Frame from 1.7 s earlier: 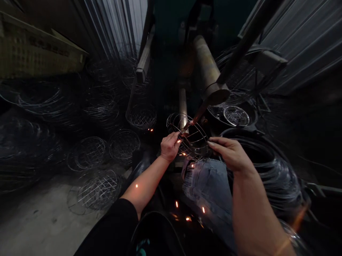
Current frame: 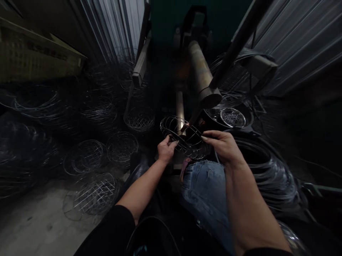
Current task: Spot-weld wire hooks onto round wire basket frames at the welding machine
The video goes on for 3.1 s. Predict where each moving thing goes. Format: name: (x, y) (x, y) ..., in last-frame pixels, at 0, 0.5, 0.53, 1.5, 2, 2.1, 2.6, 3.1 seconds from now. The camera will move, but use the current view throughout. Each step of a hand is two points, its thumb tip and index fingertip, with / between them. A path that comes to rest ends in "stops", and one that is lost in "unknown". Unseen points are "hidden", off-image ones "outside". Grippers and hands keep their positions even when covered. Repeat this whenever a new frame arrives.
left hand: (178, 141)/(176, 136) (178, 141)/(176, 137) (178, 141)/(176, 137) (181, 142)/(178, 142) (180, 141)/(178, 145) (179, 142)/(178, 145) (178, 142)/(179, 145) (175, 152)/(180, 140)
right hand: (200, 136)/(200, 133) (200, 135)/(199, 133) (198, 133)/(198, 131) (205, 142)/(204, 137) (200, 135)/(199, 133) (200, 135)/(200, 132) (200, 137)/(200, 135) (207, 159)/(206, 154)

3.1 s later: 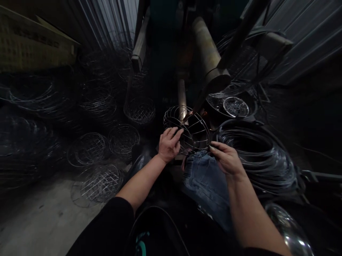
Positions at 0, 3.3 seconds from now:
round wire basket frame: (187, 130) (89, 150)
left hand: (177, 143)/(182, 131) (57, 208)/(54, 203)
right hand: (210, 149)/(209, 144) (166, 192)/(166, 187)

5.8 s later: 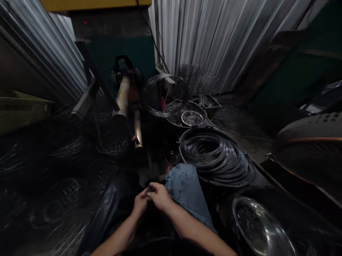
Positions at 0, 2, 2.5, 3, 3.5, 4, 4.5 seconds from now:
round wire basket frame with parallel bars: hidden (77, 248) (71, 241) (62, 232) (118, 183) (122, 191) (145, 189)

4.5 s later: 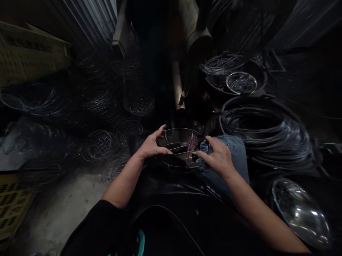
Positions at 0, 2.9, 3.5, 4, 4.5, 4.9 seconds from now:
round wire basket frame with parallel bars: (179, 149) hidden outside outside (199, 155) (182, 122)
right hand: (194, 149)/(203, 137) outside outside outside (223, 142)/(228, 132) (203, 120)/(198, 121)

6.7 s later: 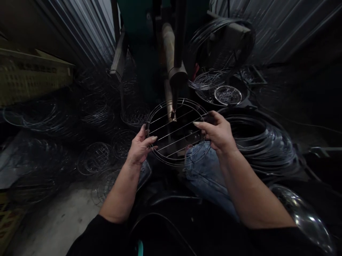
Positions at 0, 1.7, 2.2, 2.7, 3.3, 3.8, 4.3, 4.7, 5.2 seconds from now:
round wire basket frame with parallel bars: (177, 131) (170, 112) (172, 116) (165, 120) (167, 120) (171, 117) (168, 113) (166, 112) (164, 107)
steel bowl of wire hooks: (299, 217) (297, 212) (320, 207) (177, 170) stops
small wire hook: hidden hidden hidden hidden hidden hidden hidden (179, 132) (174, 125)
left hand: (157, 138)/(146, 124) (159, 132)/(157, 122) (155, 130)/(147, 129) (148, 132)/(142, 130) (153, 132)/(142, 122) (156, 126)/(144, 118) (154, 123)/(142, 114) (154, 120)/(141, 112) (155, 117)/(144, 110)
right hand: (194, 122)/(202, 118) (310, 235)/(320, 244) (324, 227)/(317, 208) (192, 158)/(183, 147) (168, 173)/(165, 173) (173, 176)/(168, 177) (185, 176)/(177, 178) (179, 135)/(177, 135) (174, 125)/(175, 125)

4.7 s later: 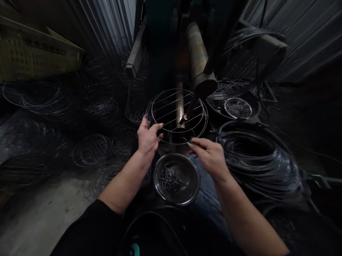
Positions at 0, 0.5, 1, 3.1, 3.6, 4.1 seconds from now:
round wire basket frame with parallel bars: (177, 117) (177, 112) (179, 109) (177, 108) (174, 112) (169, 117)
small wire hook: (188, 142) (184, 133) (185, 129) hidden hidden hidden
left hand: (163, 124)/(151, 113) (165, 121)/(154, 110) (165, 115)/(156, 107) (161, 108)/(153, 106) unknown
right hand: (189, 145)/(186, 144) (185, 133)/(184, 133) (186, 130)/(186, 130) (174, 179)/(171, 177) unknown

